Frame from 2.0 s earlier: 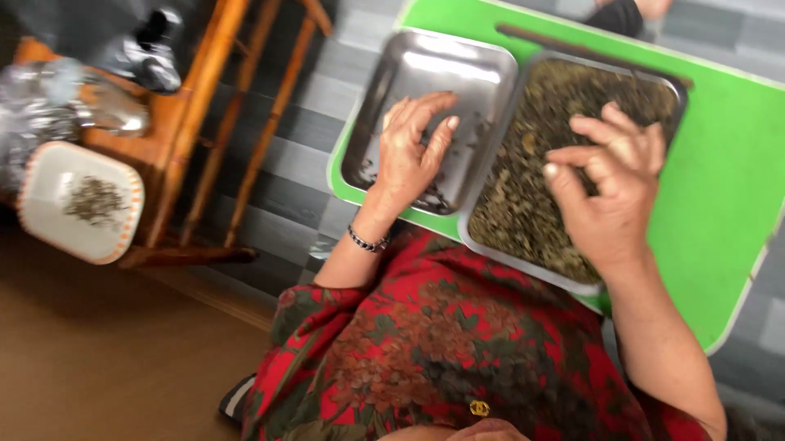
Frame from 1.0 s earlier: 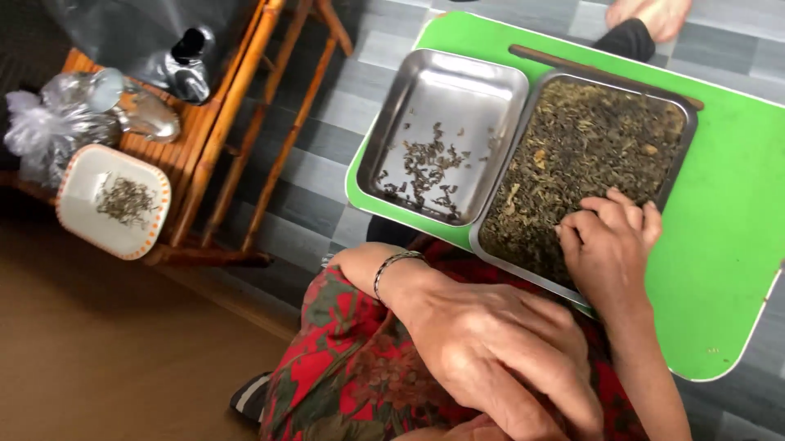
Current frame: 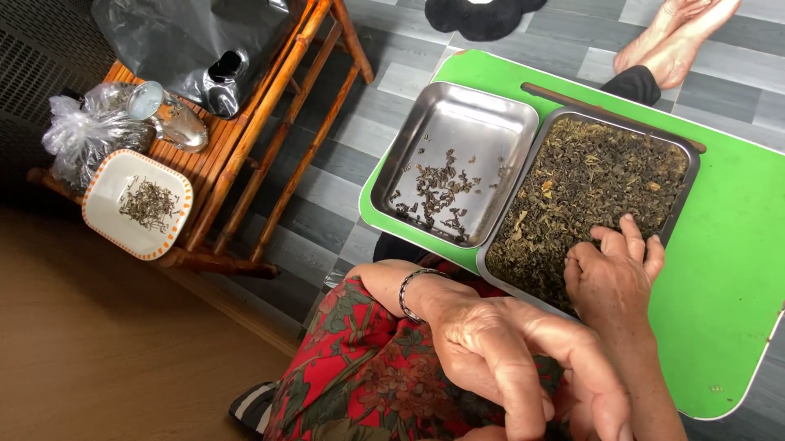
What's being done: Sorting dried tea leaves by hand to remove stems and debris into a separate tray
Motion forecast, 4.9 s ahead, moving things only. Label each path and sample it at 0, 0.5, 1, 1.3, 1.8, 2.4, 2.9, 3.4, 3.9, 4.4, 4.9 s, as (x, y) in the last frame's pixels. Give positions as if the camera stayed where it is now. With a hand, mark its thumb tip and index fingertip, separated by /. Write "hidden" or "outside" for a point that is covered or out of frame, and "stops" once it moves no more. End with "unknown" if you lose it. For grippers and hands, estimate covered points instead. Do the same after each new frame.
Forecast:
small bunch of dried tea leaves: hidden hidden hidden hidden hidden (645, 266) (640, 270) (635, 273) (629, 277) (635, 262) hidden
left hand: (551, 420)/(609, 418) (543, 306)/(563, 339) (551, 241)/(551, 244) (561, 248)/(562, 255) (575, 241)/(576, 249) (569, 214)/(594, 202) (562, 209)/(583, 202) (566, 203)/(580, 203) (558, 237)/(560, 234) (568, 228)/(578, 211) (589, 229)/(599, 233)
right hand: (576, 259)/(578, 264) (599, 256)/(593, 251) (597, 264)/(598, 262) (618, 260)/(618, 257) (598, 260)/(597, 256) (651, 253)/(649, 243) (596, 279)/(587, 267) (605, 261)/(605, 251) (636, 260)/(631, 257) (649, 242)/(642, 239) (629, 242)/(625, 247)

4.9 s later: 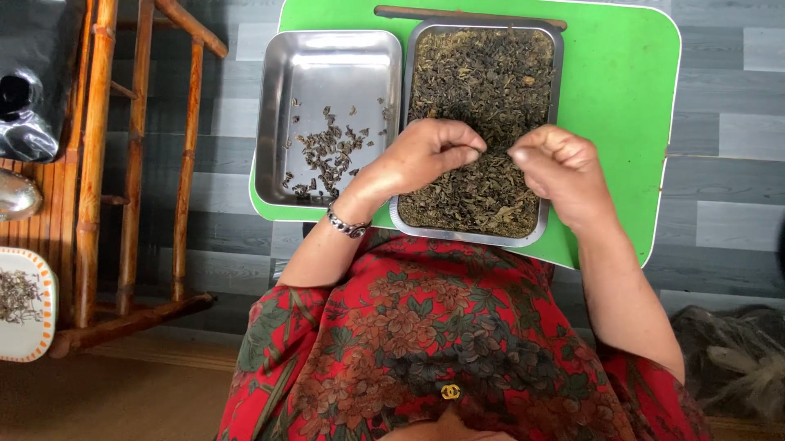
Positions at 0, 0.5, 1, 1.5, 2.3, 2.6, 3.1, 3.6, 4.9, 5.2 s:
left hand: (476, 153)/(487, 153) (470, 146)/(481, 146) (438, 115)/(455, 122) (449, 128)/(454, 127) (463, 149)/(465, 147) (464, 159)/(459, 156) (466, 158)/(465, 156) (464, 131)/(472, 138) (460, 180)/(464, 176) (446, 164)/(453, 158)
right hand: (519, 152)/(516, 158) (507, 150)/(503, 144) (505, 155)/(491, 146) (494, 150)/(484, 147) (501, 156)/(488, 151) (485, 162)/(479, 161) (483, 187)/(475, 181) (500, 168)/(492, 168) (485, 185)/(472, 177) (479, 182)/(477, 192)

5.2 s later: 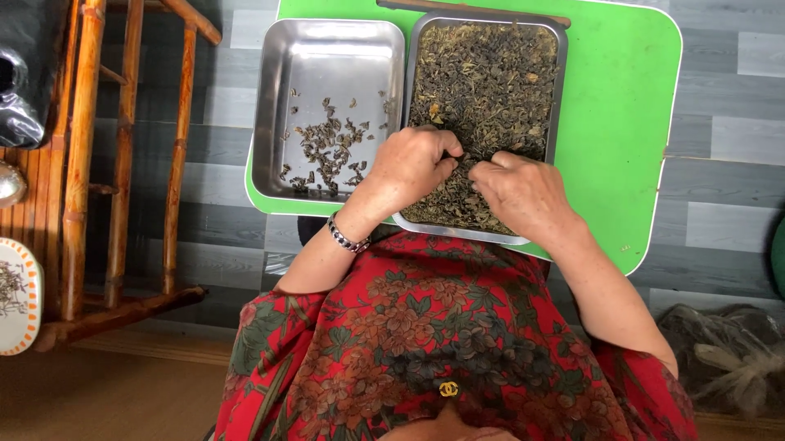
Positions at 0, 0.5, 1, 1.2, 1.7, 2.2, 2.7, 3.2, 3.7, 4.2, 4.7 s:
small bunch of dried tea leaves: hidden hidden hidden hidden (440, 175) (439, 155) hidden hidden hidden hidden (432, 146)
small bunch of dried tea leaves: hidden hidden hidden hidden hidden (526, 181) (533, 184) (540, 188) (546, 191) (533, 185) hidden
left hand: (448, 160)/(455, 154) (468, 168)/(475, 156) (460, 164)/(466, 160) (461, 167)/(465, 160) (463, 149)/(477, 154) (444, 120)/(468, 147) (426, 397)/(471, 400) (430, 418)/(455, 435) (467, 176)/(468, 168) (478, 170)/(476, 176) (446, 116)/(457, 132)
right hand: (480, 180)/(478, 189) (518, 167)/(523, 162) (509, 174)/(503, 165) (509, 172)/(508, 163) (528, 164)/(520, 167) (541, 147)/(518, 162) (503, 177)/(500, 165) (505, 169)/(498, 164) (532, 154)/(517, 157) (545, 151)/(526, 158) (470, 178)/(463, 168)

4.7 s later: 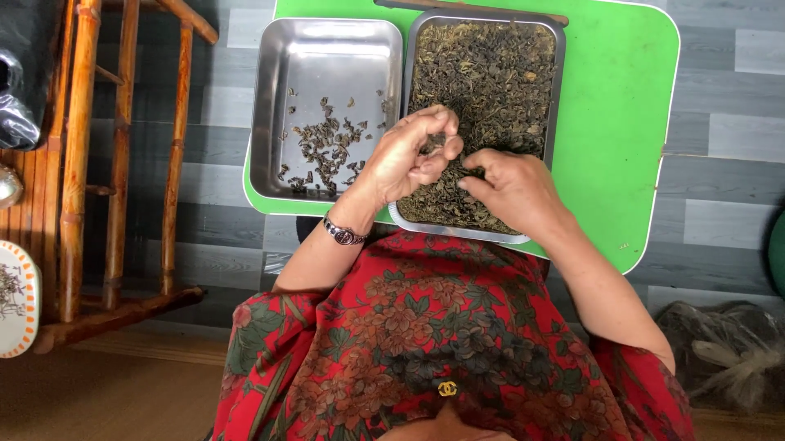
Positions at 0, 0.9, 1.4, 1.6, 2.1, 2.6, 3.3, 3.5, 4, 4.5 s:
small bunch of dried tea leaves: (430, 143) (427, 141) (299, 121) hidden hidden hidden hidden hidden hidden hidden
left hand: (444, 113)/(456, 130) (435, 106)/(460, 123) (281, 76)/(321, 85) (269, 85)/(309, 88) (308, 93)/(317, 112) (399, 175)/(401, 164) (407, 173)/(405, 162) (411, 171)/(408, 163) (405, 163)/(404, 160) (423, 159)/(420, 165)
right hand: (468, 176)/(462, 166) (474, 171)/(465, 175) (426, 95)/(417, 111) (351, 78)/(339, 99) (372, 82)/(362, 87) (498, 174)/(495, 168) (447, 207)/(456, 199) (462, 182)/(472, 184) (467, 215)/(460, 215) (481, 184)/(483, 182)

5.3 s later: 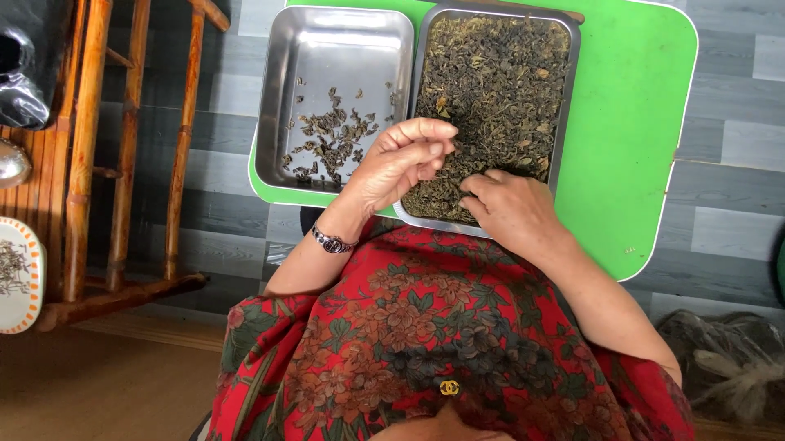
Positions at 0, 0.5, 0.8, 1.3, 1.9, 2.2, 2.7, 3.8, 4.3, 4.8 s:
left hand: (437, 148)/(453, 128) (452, 162)/(466, 147) (455, 165)/(466, 154) (454, 164)/(463, 157) (477, 201)/(477, 194) (481, 205)/(487, 193) (474, 188)/(475, 184) (466, 190)/(474, 186) (462, 180)/(465, 188) (463, 186)/(467, 181)
right hand: (466, 199)/(464, 192) (491, 185)/(483, 178) (509, 179)/(499, 179) (533, 170)/(514, 181) (571, 137)/(543, 157) (576, 117)/(555, 125) (568, 127)/(548, 148) (594, 134)/(570, 141) (514, 202)/(505, 190) (509, 186)/(503, 180)

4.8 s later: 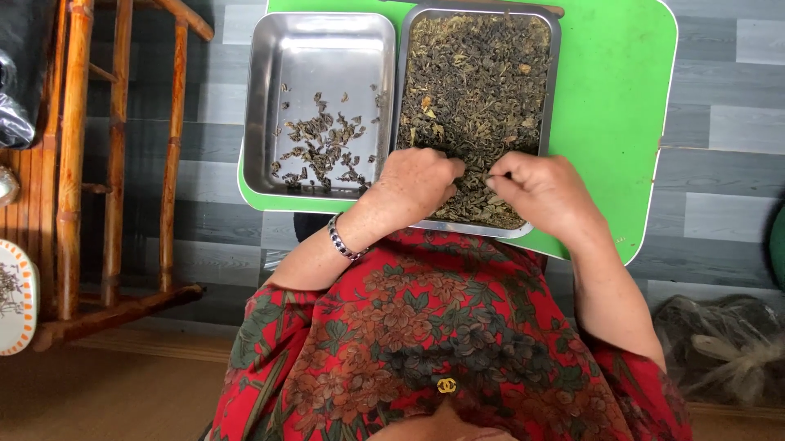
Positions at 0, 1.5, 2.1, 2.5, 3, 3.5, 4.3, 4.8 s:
left hand: (451, 184)/(454, 179) (424, 178)/(424, 178) (428, 181)/(427, 180) (441, 153)/(444, 161) (447, 158)/(447, 165) (452, 170)/(453, 163) (442, 178)/(446, 164) (439, 157)/(449, 151)
right hand: (496, 181)/(489, 175) (477, 175)/(465, 168) (472, 183)/(466, 184) (490, 161)/(485, 163) (488, 160)/(486, 161) (516, 149)/(505, 143) (475, 178)/(475, 166) (479, 165)/(466, 158)

